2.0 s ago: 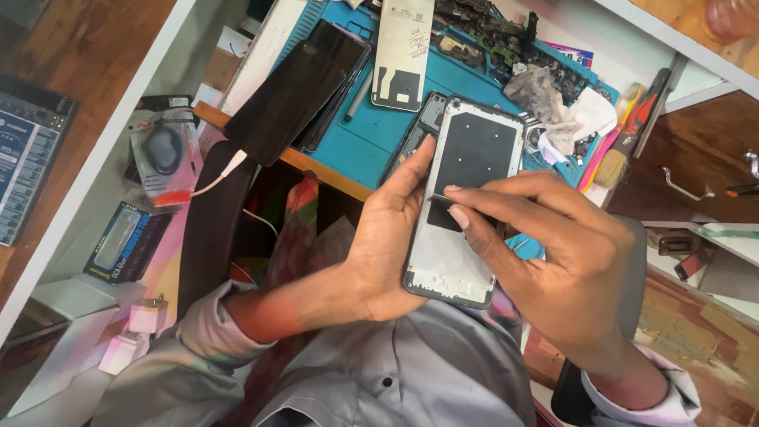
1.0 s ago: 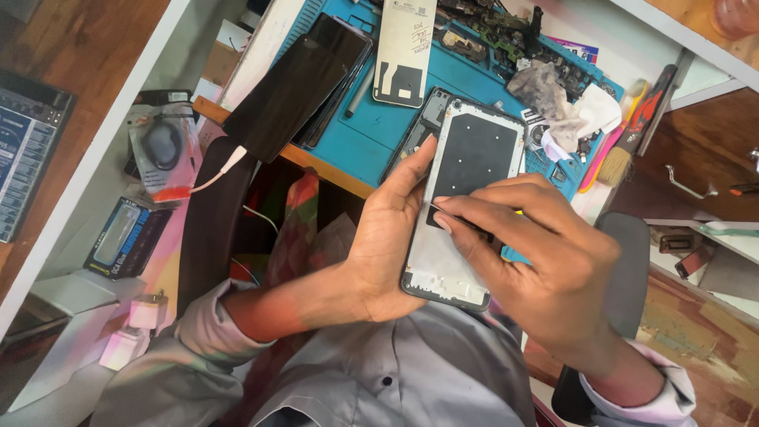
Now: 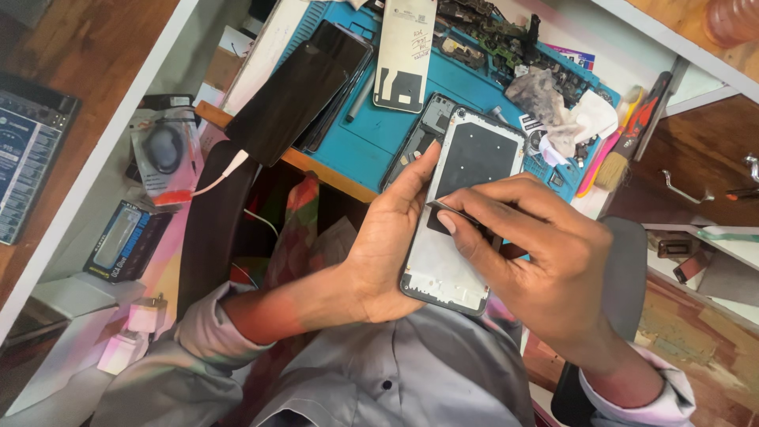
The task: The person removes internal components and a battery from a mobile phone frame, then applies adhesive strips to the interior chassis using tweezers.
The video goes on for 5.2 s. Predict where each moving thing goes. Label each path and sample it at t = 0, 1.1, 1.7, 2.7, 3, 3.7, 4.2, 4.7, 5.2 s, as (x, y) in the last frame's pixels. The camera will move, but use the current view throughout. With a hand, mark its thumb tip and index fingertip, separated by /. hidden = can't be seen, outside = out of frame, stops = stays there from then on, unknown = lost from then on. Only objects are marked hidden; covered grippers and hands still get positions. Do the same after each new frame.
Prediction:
silver and black phone frame: (461, 211) (491, 230) (477, 240) (462, 251) (462, 250) (459, 247) (457, 244) (456, 242) (451, 242)
small metal scraper blade: (447, 209) hidden hidden (450, 217) (450, 216) (440, 225) (443, 220) (440, 220) (426, 233)
left hand: (429, 150)/(479, 166) (447, 154)/(537, 180) (448, 166)/(536, 204) (448, 174)/(499, 203) (447, 174)/(494, 203) (448, 176)/(488, 206) (446, 171)/(485, 201) (446, 171)/(482, 203) (442, 168)/(481, 191)
right hand: (448, 223)/(457, 196) (623, 232)/(619, 206) (561, 236)/(589, 205) (463, 232)/(468, 207) (460, 231)/(467, 207) (448, 244)/(452, 217) (451, 239)/(459, 213) (449, 237)/(456, 213) (436, 251)/(441, 227)

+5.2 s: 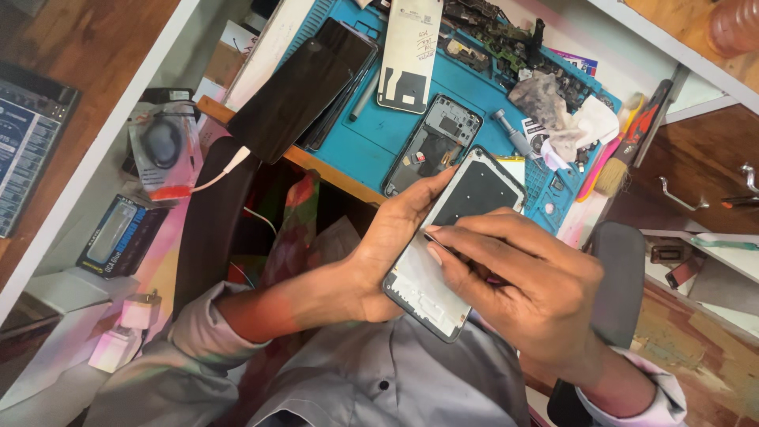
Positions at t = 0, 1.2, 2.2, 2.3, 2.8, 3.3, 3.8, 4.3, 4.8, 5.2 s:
silver and black phone frame: (454, 244) (442, 213) (440, 207) (440, 207) (441, 200) (437, 203) (435, 203) (443, 207) (458, 236) (443, 245)
small metal scraper blade: (431, 236) (408, 245) (406, 242) (406, 239) (398, 250) (400, 241) (401, 235) (399, 254) hidden hidden
left hand: (446, 169)/(485, 194) (430, 148)/(484, 167) (426, 141)/(474, 158) (426, 141)/(475, 158) (419, 135)/(471, 152) (422, 135)/(471, 152) (418, 137)/(468, 155) (432, 146)/(467, 154) (475, 166)/(498, 134) (452, 142)/(508, 127)
right hand: (441, 254)/(446, 230) (414, 261)/(420, 239) (413, 255)/(413, 231) (412, 253)/(415, 230) (408, 262)/(407, 241) (408, 253)/(409, 234) (406, 247)/(408, 228) (418, 258)/(408, 241) (626, 137)/(603, 137) (713, 124)/(671, 148)

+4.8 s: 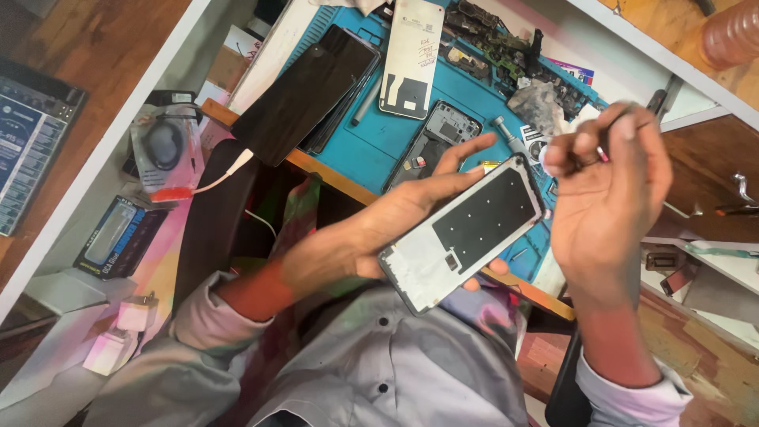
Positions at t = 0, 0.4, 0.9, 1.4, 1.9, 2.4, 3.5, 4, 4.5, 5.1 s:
silver and black phone frame: (461, 234) (447, 242) (441, 194) (446, 150) (462, 171) (483, 197) (474, 205) stops
left hand: (478, 164)/(499, 134) (456, 140)/(511, 126) (420, 109)/(497, 96) (471, 203)/(456, 78) (473, 226)/(453, 104) (483, 236)/(486, 121) (465, 246)/(473, 193) (470, 248)/(482, 184) (465, 245)/(473, 188) (463, 242)/(465, 180)
right hand: (625, 136)/(602, 136) (709, 124)/(669, 148) (517, 153)/(499, 166) (523, 136)/(506, 150) (493, 162)/(497, 146) (464, 173)/(467, 149) (451, 175)/(463, 148) stops

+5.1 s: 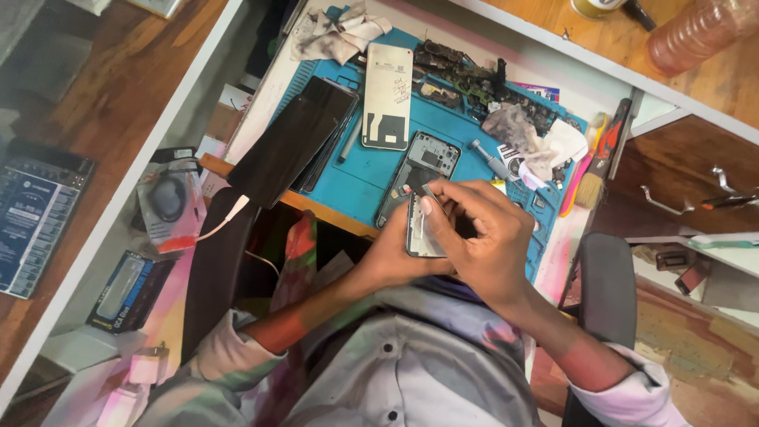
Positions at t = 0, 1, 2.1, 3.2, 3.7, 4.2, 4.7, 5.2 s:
left hand: (455, 264)/(450, 208) (459, 255)/(439, 150) (465, 262)/(450, 167) (455, 243)/(437, 166) (457, 253)/(434, 159) (456, 252)/(437, 162) (456, 258)/(444, 169) (457, 265)/(449, 167)
right hand: (426, 203)/(435, 182) (441, 200)/(441, 177) (433, 208)/(437, 191) (421, 210)/(429, 189) stops

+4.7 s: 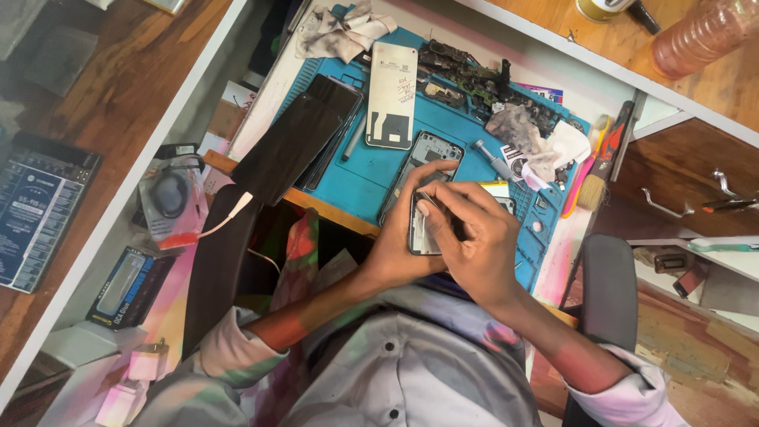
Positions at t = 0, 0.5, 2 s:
left hand: (460, 254)/(449, 164) (462, 261)/(454, 162) (468, 283)/(469, 168)

